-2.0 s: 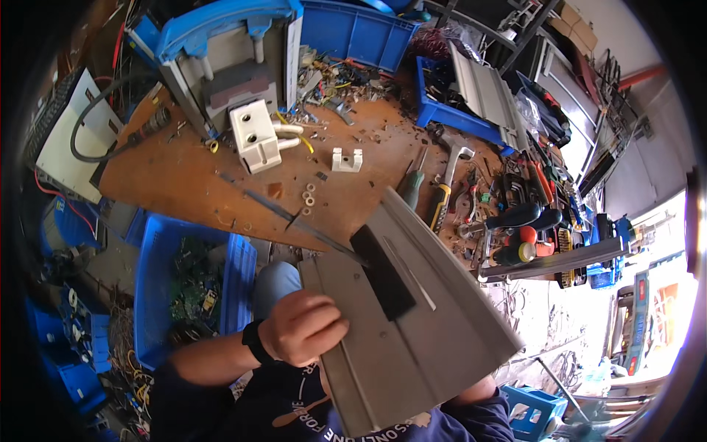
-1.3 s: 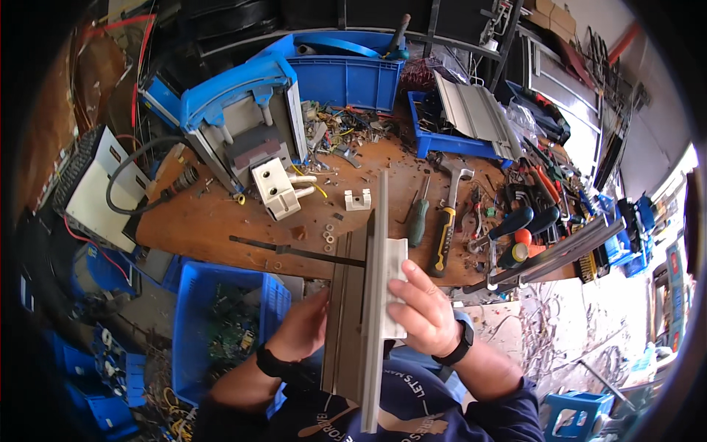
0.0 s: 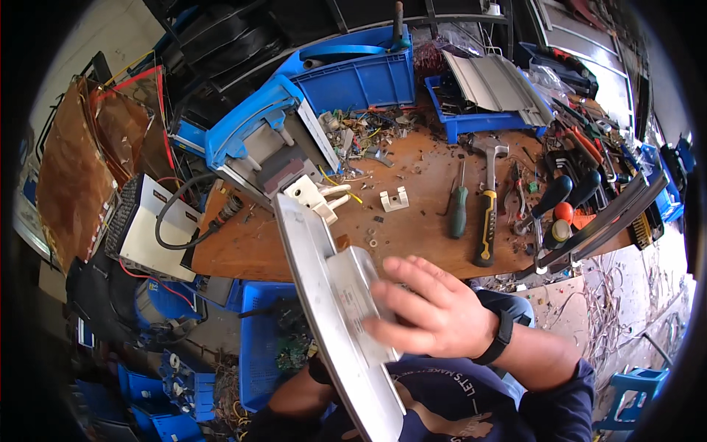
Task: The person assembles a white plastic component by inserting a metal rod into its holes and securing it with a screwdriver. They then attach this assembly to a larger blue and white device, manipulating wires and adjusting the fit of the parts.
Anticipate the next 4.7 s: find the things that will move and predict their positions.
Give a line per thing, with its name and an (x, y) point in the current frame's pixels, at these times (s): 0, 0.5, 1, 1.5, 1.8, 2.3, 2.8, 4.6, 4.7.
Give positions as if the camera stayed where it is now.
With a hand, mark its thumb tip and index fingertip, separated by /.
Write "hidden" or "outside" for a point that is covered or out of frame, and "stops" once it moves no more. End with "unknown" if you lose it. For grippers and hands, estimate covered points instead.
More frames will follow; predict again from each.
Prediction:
curved silver metal panel with dark rod: (335, 313) (375, 289) (390, 292) (392, 292) (408, 295) (403, 303) (402, 284) (420, 250) (421, 249)
left hand: (370, 310)/(381, 293) (359, 318)/(358, 296) (366, 318)/(368, 310) (370, 314)/(376, 307) (376, 309)/(386, 300) (342, 278)/(380, 283) (370, 298)/(364, 274) (435, 257)/(394, 233) (435, 258)/(396, 233)
right hand: (392, 322)/(370, 320) (415, 319)/(380, 241) (432, 309)/(404, 257) (439, 299)/(417, 232) (469, 287)/(428, 267) (461, 299)/(446, 285) (450, 291)/(447, 273) (438, 270)/(448, 264) (438, 272)/(447, 265)

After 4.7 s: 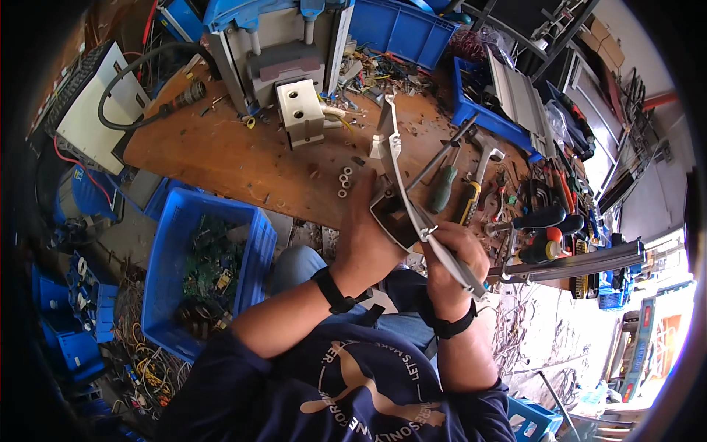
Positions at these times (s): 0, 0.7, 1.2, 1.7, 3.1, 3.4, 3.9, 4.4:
curved silver metal panel with dark rod: (412, 210) (393, 225) (441, 202) (424, 184) (437, 213) (423, 197) (437, 188) (395, 219)
left hand: (419, 224)/(392, 183) (410, 235)/(391, 189) (412, 245)/(388, 181) (395, 239)/(370, 166) (373, 178)/(393, 182) (356, 177)/(384, 177) (361, 165)/(382, 172) (346, 177)/(374, 178)
right hand: (422, 240)/(436, 237) (456, 199)/(455, 187) (468, 162)/(457, 175) (458, 176)/(451, 178) (453, 177)/(448, 184) (452, 172)/(451, 188) (448, 178)/(444, 187) (443, 174)/(433, 186)

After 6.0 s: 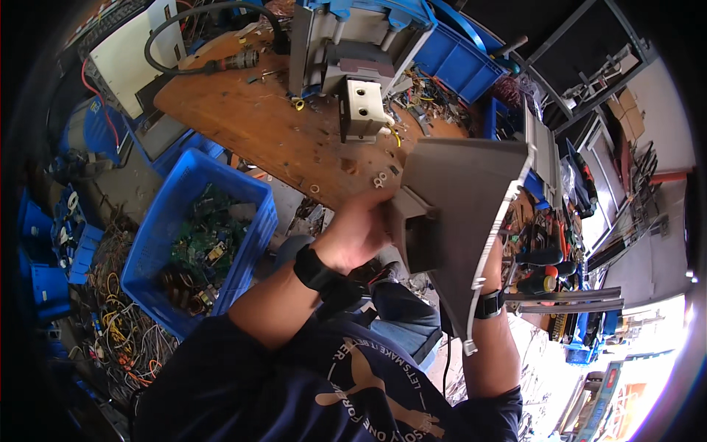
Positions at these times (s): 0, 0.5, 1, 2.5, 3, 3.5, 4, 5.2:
curved silver metal panel with dark rod: (455, 219) (439, 204) (454, 202) (410, 172) (407, 174) (416, 195) (394, 187) (340, 230)
left hand: (390, 184)/(413, 188) (384, 180)/(404, 188) (388, 176)/(404, 189) (370, 179)/(406, 183) (343, 171)/(397, 186) (342, 197)/(383, 206) (316, 200)/(361, 202) (296, 243)/(333, 247)
right hand: (476, 211)/(461, 210) (477, 205)/(466, 213) (483, 208)/(466, 206) (498, 210)/(471, 214) (483, 227)/(463, 220) (475, 242)/(459, 226) (463, 243)/(469, 210) (409, 317)/(403, 307)

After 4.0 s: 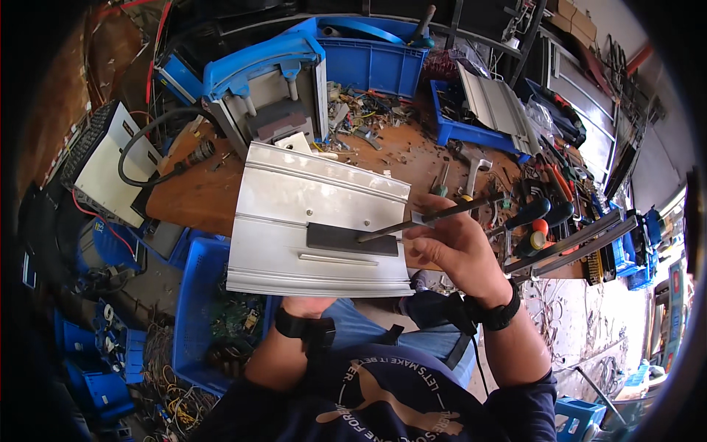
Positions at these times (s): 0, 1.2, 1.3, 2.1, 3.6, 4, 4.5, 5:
curved silver metal panel with dark rod: (320, 223) (318, 269) (321, 268) (338, 265) (498, 52) (495, 75) (496, 95) (495, 95)
left hand: (289, 252)/(327, 239) (294, 292)/(327, 284) (298, 291)/(332, 283) (314, 279)/(354, 275) (290, 301)/(299, 298) (284, 297)/(291, 293) (286, 295)/(293, 293) (280, 295)/(287, 290)
right hand: (419, 240)/(420, 205) (417, 322)/(411, 314) (417, 321)/(410, 316) (416, 313)/(395, 307) (517, 73)/(512, 67) (512, 98)/(506, 85) (509, 106)/(489, 101) (423, 83)/(416, 84)

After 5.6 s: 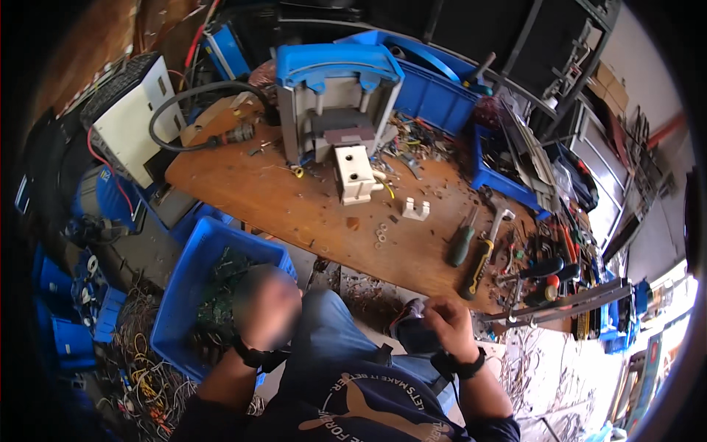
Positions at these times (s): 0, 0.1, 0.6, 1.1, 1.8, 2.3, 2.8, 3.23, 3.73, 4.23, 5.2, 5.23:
left hand: (298, 294)/(291, 285) (297, 290)/(288, 283) (319, 183)/(324, 192) (333, 170)/(345, 187) (314, 177)/(334, 194) (282, 236)/(288, 233) (295, 222)/(277, 191) (310, 221)/(296, 214) (269, 241)/(262, 228) (237, 272)/(236, 266) (259, 192)/(248, 179) (258, 191)/(247, 178)
right hand: (427, 311)/(425, 307) (431, 319)/(429, 315) (428, 340)/(427, 331) (429, 346)/(427, 337) (423, 346)/(421, 337) (424, 342)/(423, 335) (426, 351)/(426, 341) (436, 361)/(438, 353) (431, 363)/(432, 355) (409, 346)/(408, 334) stops

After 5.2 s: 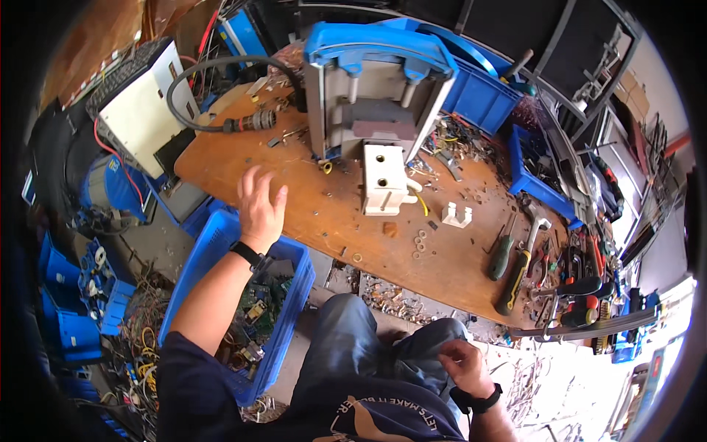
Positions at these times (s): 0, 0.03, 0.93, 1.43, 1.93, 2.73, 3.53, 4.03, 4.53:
left hand: (284, 189)/(272, 174) (283, 188)/(271, 173) (284, 195)/(274, 178) (280, 196)/(272, 179) (286, 201)/(276, 183) (292, 200)/(282, 180) stops
right hand: (442, 359)/(442, 351) (442, 360)/(441, 351) (438, 352)/(435, 344) (435, 350)/(433, 342) (441, 346)/(437, 341) (438, 345)/(432, 336) (431, 350)/(426, 341) (432, 351)/(429, 341) (435, 350)/(431, 345)

